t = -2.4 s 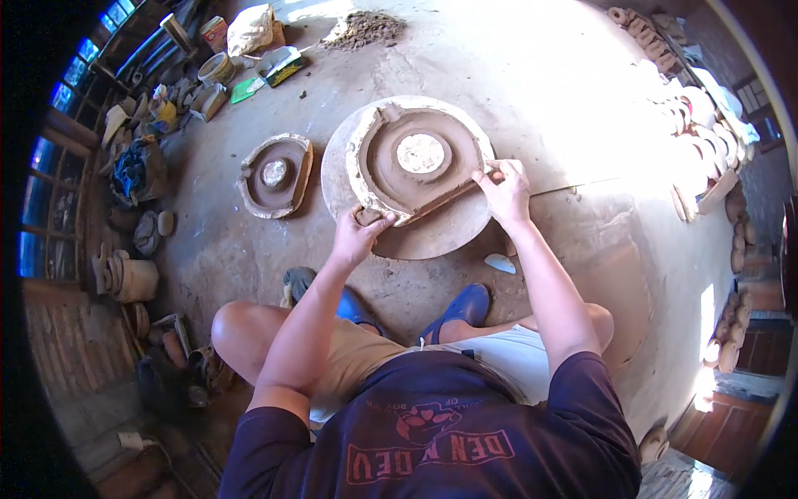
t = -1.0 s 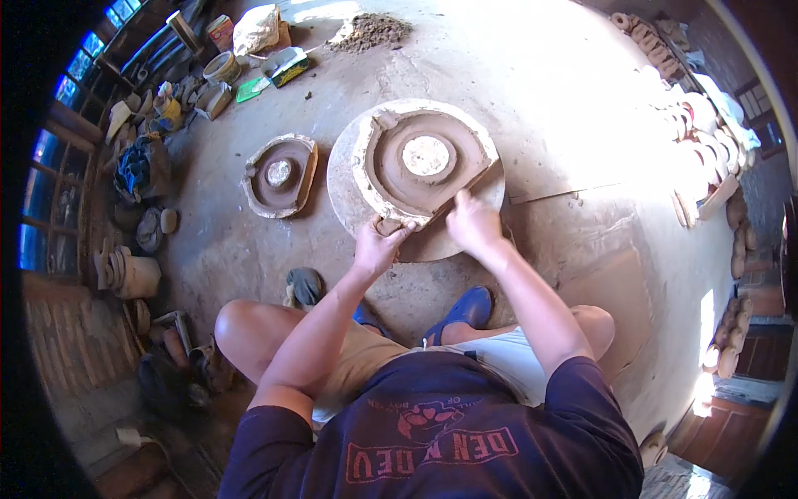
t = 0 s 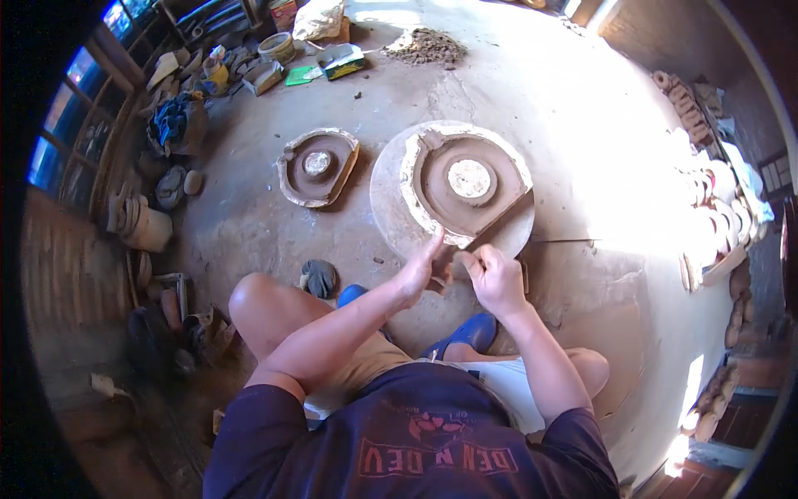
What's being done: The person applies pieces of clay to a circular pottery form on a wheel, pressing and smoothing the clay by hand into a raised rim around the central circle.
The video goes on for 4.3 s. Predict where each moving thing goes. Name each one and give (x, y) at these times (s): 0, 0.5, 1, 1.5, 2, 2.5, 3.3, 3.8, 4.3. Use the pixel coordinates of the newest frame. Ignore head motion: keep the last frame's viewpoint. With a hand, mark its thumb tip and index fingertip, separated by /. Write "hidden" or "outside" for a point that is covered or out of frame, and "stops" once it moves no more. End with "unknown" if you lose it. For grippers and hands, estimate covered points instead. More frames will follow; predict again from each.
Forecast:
lump of brown clay: (444, 264) (461, 290) (405, 214) (407, 205) (415, 200) (402, 193) (408, 208) (409, 199) (396, 182)
left hand: (438, 229)/(457, 256) (475, 264)/(470, 298) (410, 211)/(419, 211) (428, 202)/(416, 196) (430, 201)/(420, 189) (420, 193)/(418, 185) (427, 204)/(415, 202) (423, 197)/(414, 194) (413, 182)/(414, 182)
right hand: (461, 257)/(475, 256) (461, 297)/(474, 285) (468, 218)/(467, 211) (433, 164)/(417, 157) (438, 175)/(437, 177) (453, 212)/(454, 213) (497, 233)/(499, 225) (433, 196)/(442, 199) (466, 229)/(473, 225)

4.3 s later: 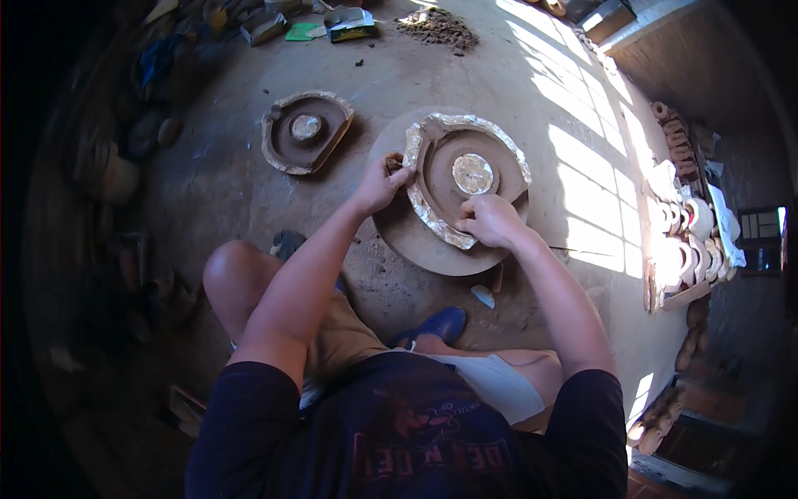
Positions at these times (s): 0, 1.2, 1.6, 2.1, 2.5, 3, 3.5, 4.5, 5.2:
lump of brown clay: (394, 163) (382, 155) (392, 184) (394, 186) (390, 172) (386, 161) (390, 164) (536, 292) (510, 289)
left hand: (413, 167)/(412, 166) (402, 151)/(391, 159) (408, 183)/(397, 171) (409, 184)/(398, 169) (405, 167)/(397, 157) (402, 162)/(392, 153) (405, 165)/(398, 155) (419, 189)/(392, 167) (494, 262)/(512, 228)
right hand: (459, 225)/(466, 222) (465, 183)/(467, 187) (426, 143)/(428, 149) (415, 171)/(424, 180) (428, 205)/(438, 205) (451, 223)/(456, 221) (458, 226)/(463, 234) (564, 273)/(539, 285) (531, 312)/(529, 226)

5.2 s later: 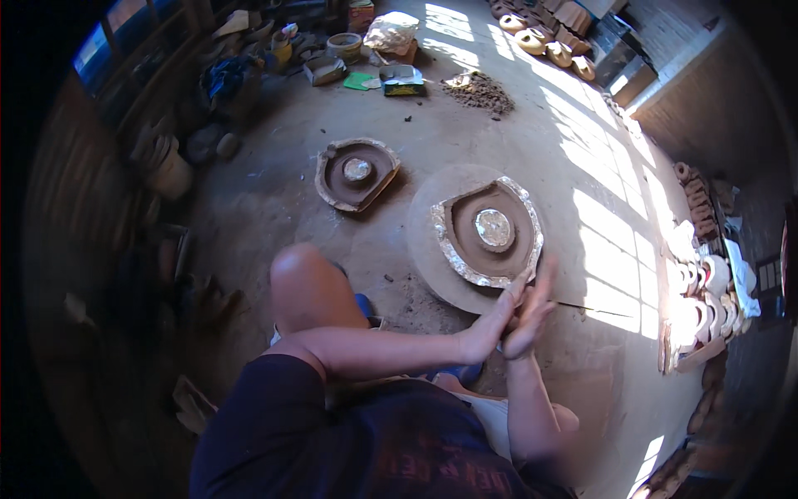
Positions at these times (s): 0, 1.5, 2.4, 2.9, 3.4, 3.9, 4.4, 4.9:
lump of brown clay: (517, 313) hidden hidden hidden (469, 224) (467, 230) (468, 238) (466, 246)
left hand: (505, 287)/(523, 267) (505, 325)/(530, 263) (506, 284)/(507, 239) (485, 249)/(477, 212) (435, 223)/(436, 218) (439, 236)/(440, 225) stops
right hand: (532, 325)/(536, 262) (542, 309)/(526, 272) (529, 273)/(506, 245) (504, 247)/(485, 224) (458, 225)/(459, 223) (451, 231)/(459, 237) (453, 239)/(460, 246) (454, 250)/(464, 253)

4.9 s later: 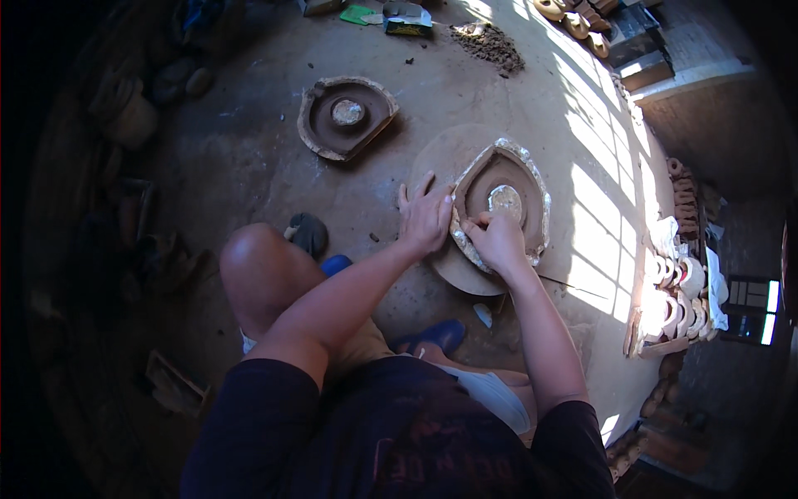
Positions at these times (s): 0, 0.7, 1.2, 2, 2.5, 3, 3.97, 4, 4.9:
left hand: (448, 198)/(451, 186) (447, 185)/(452, 178) (444, 171)/(440, 160) (451, 177)/(439, 168) (452, 172)/(442, 162) (454, 163)/(447, 157) (453, 164)/(444, 150) (453, 164)/(444, 151) (446, 180)/(434, 166)
right hand: (466, 224)/(474, 227) (470, 231)/(477, 232) (470, 227)/(476, 226) (470, 222)/(473, 223) (469, 225)/(474, 228) (473, 231)/(477, 228) (488, 245)/(491, 243) (489, 245)/(492, 244) (500, 268)/(504, 269)

